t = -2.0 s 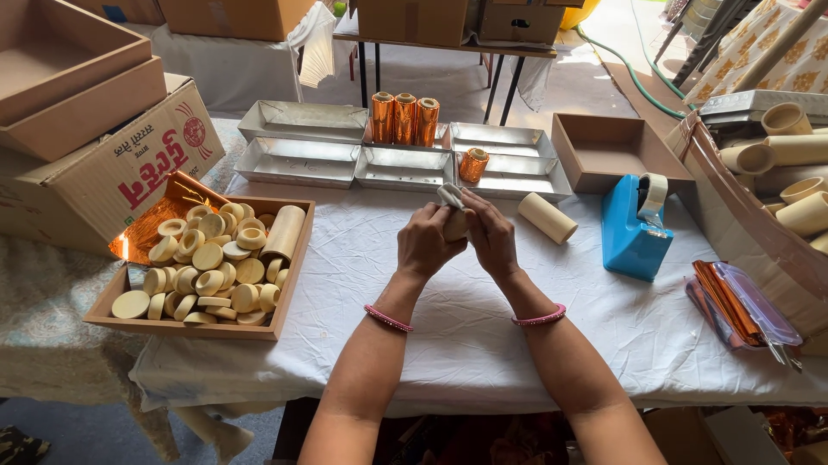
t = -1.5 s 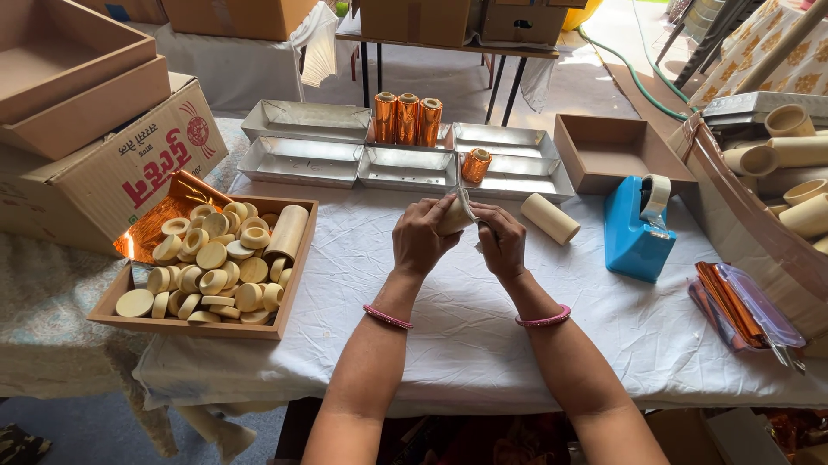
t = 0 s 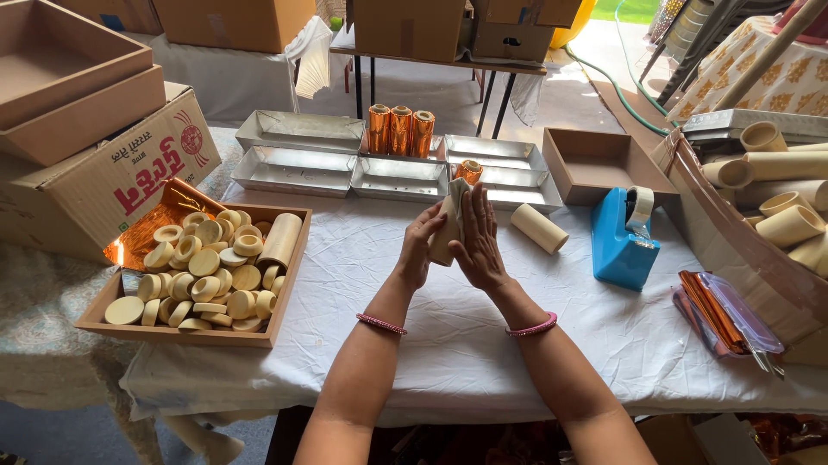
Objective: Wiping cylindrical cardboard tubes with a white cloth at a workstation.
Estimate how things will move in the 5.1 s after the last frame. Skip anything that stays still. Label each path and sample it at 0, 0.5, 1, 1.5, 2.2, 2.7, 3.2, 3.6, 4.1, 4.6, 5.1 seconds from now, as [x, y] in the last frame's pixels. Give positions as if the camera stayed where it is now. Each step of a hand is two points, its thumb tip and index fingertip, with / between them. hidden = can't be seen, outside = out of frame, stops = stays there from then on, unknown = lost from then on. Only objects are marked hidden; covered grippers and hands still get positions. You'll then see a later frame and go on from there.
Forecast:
beige cardboard tube: [445, 232] [457, 235] [457, 234] [439, 230] [405, 213] [417, 219] [423, 221] [434, 214] [451, 216] [443, 213] [456, 226]
white wiping cloth: [459, 204] [462, 207] [465, 207] [444, 203] [424, 220] [449, 232] [450, 232] [452, 210] [443, 215] [452, 203] [468, 199]
left hand: [437, 215]/[445, 203] [464, 234]/[458, 214] [466, 245]/[455, 213] [424, 208]/[441, 208] [398, 198]/[394, 209] [420, 203]/[401, 203] [426, 207]/[403, 195] [417, 205]/[414, 202] [436, 213]/[451, 201] [445, 220]/[448, 209] [442, 211]/[450, 204]
right hand: [448, 249]/[460, 197] [470, 218]/[467, 197] [478, 215]/[468, 204] [436, 241]/[447, 199] [434, 243]/[431, 215] [452, 231]/[453, 216] [457, 228]/[456, 214] [445, 232]/[454, 199] [445, 251]/[450, 204] [450, 246]/[458, 198] [454, 241]/[469, 192]

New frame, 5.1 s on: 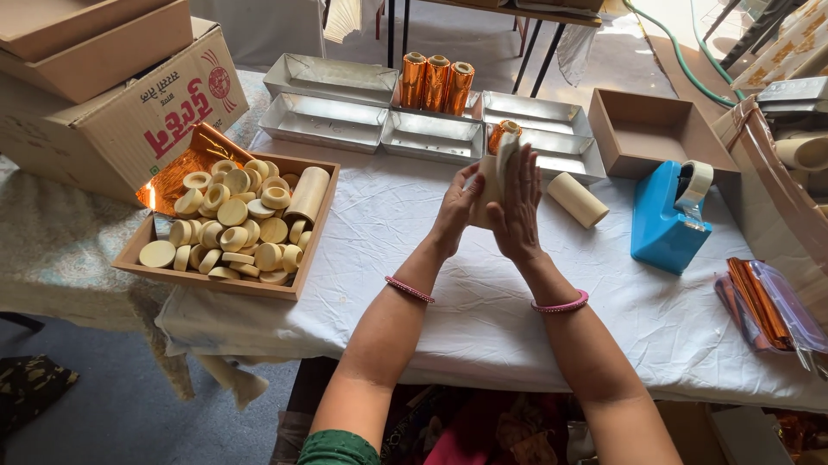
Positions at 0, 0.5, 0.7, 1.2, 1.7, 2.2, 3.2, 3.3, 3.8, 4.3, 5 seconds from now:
beige cardboard tube: [488, 192] [487, 202] [449, 172] [456, 185] [493, 210] [503, 212] [479, 195] [473, 189] [461, 196] [456, 184] [457, 189]
white wiping cloth: [506, 164] [511, 170] [448, 194] [469, 182] [511, 166] [523, 170] [496, 229] [496, 223] [466, 180] [476, 180] [477, 188]
left hand: [475, 175]/[484, 168] [475, 176]/[492, 171] [439, 170]/[456, 161] [446, 169]/[467, 170] [490, 187]/[500, 189] [509, 203]/[506, 186] [475, 176]/[459, 165] [474, 179]/[450, 170] [491, 205]/[474, 191] [467, 185]/[461, 175] [463, 183]/[459, 173]
right hand: [485, 208]/[508, 157] [487, 214]/[507, 159] [457, 242]/[464, 184] [466, 228]/[482, 173] [501, 202]/[519, 156] [537, 175]/[523, 175] [497, 188]/[476, 179] [499, 186]/[479, 183] [467, 214]/[472, 177] [482, 201]/[478, 177] [479, 203]/[477, 182]

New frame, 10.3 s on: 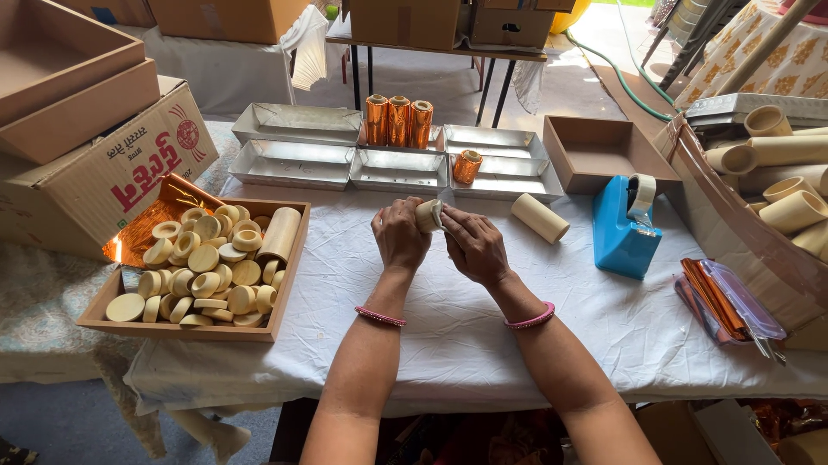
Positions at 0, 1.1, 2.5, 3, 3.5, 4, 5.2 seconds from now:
beige cardboard tube: [422, 217] [425, 217] [432, 212] [442, 237] [442, 231] [433, 229] [421, 210]
white wiping cloth: [439, 214] [439, 216] [456, 216] [456, 196] [444, 196] [426, 201] [421, 226]
left hand: [427, 212]/[421, 204] [425, 213]/[420, 203] [437, 220]/[425, 200] [438, 201]/[443, 202] [439, 204]/[456, 209] [436, 205]/[455, 211] [402, 197]/[418, 197]
right hand: [445, 230]/[439, 212] [444, 230]/[439, 212] [454, 219]/[451, 198] [444, 242]/[461, 189] [435, 251]/[447, 194] [422, 267]/[423, 211] [426, 250]/[423, 217]

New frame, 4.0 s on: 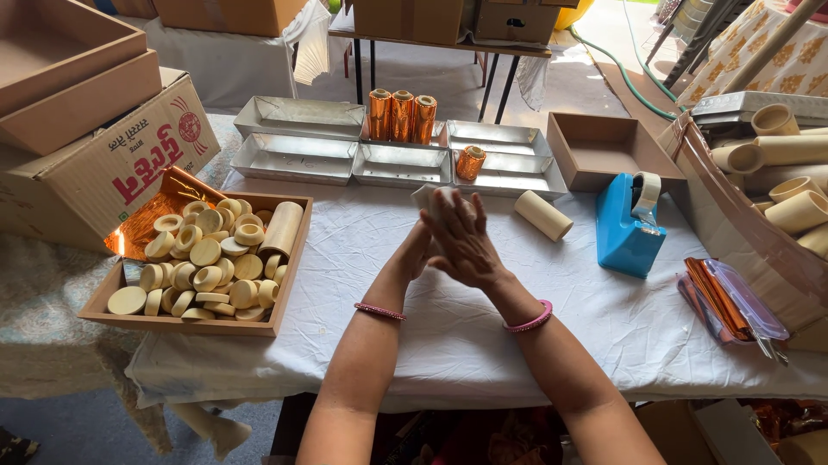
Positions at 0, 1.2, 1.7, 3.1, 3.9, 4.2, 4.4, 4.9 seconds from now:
beige cardboard tube: [433, 227] [421, 208] [411, 206] [445, 212] [458, 234] [428, 207] [447, 233] [441, 220]
white wiping cloth: [427, 200] [422, 225] [415, 221] [440, 217] [467, 187] [407, 213] [444, 200] [454, 194]
left hand: [437, 204]/[456, 210] [403, 196]/[418, 196] [397, 195]/[412, 192] [436, 200]/[451, 200] [455, 209]/[462, 201] [408, 199]/[429, 197] [450, 210]/[452, 199] [448, 209]/[433, 186]
right hand: [422, 266]/[424, 210] [426, 249]/[424, 216] [425, 243]/[415, 227] [448, 227]/[444, 207] [463, 233]/[478, 180] [416, 275]/[408, 221] [448, 234]/[442, 202] [457, 214]/[458, 185]

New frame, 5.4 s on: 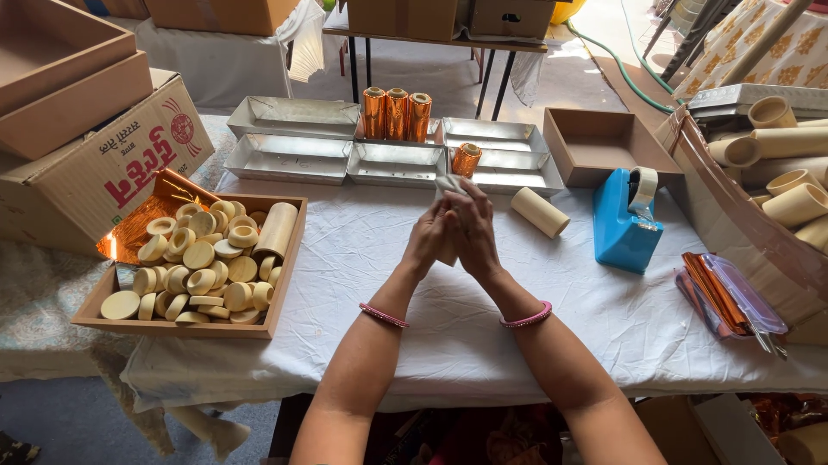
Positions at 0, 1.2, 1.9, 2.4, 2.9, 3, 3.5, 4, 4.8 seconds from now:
beige cardboard tube: [448, 232] [410, 206] [420, 213] [444, 226] [459, 218] [444, 219] [448, 234] [448, 217] [447, 212]
white wiping cloth: [448, 187] [445, 226] [431, 199] [442, 203] [459, 189] [463, 227] [453, 189] [462, 200] [464, 201]
left hand: [443, 203]/[452, 195] [409, 191]/[387, 188] [417, 194]/[422, 184] [461, 241]/[450, 213] [474, 230]/[459, 193] [452, 206]/[437, 177] [445, 203]/[441, 189] [464, 239]/[446, 200] [467, 221]/[444, 192]
right hand: [447, 216]/[446, 195] [443, 218]/[440, 205] [428, 232]/[436, 189] [460, 205]/[446, 197] [482, 193]/[452, 195] [467, 201]/[443, 196] [460, 205]/[450, 189] [465, 201]/[463, 202] [478, 201]/[457, 196]

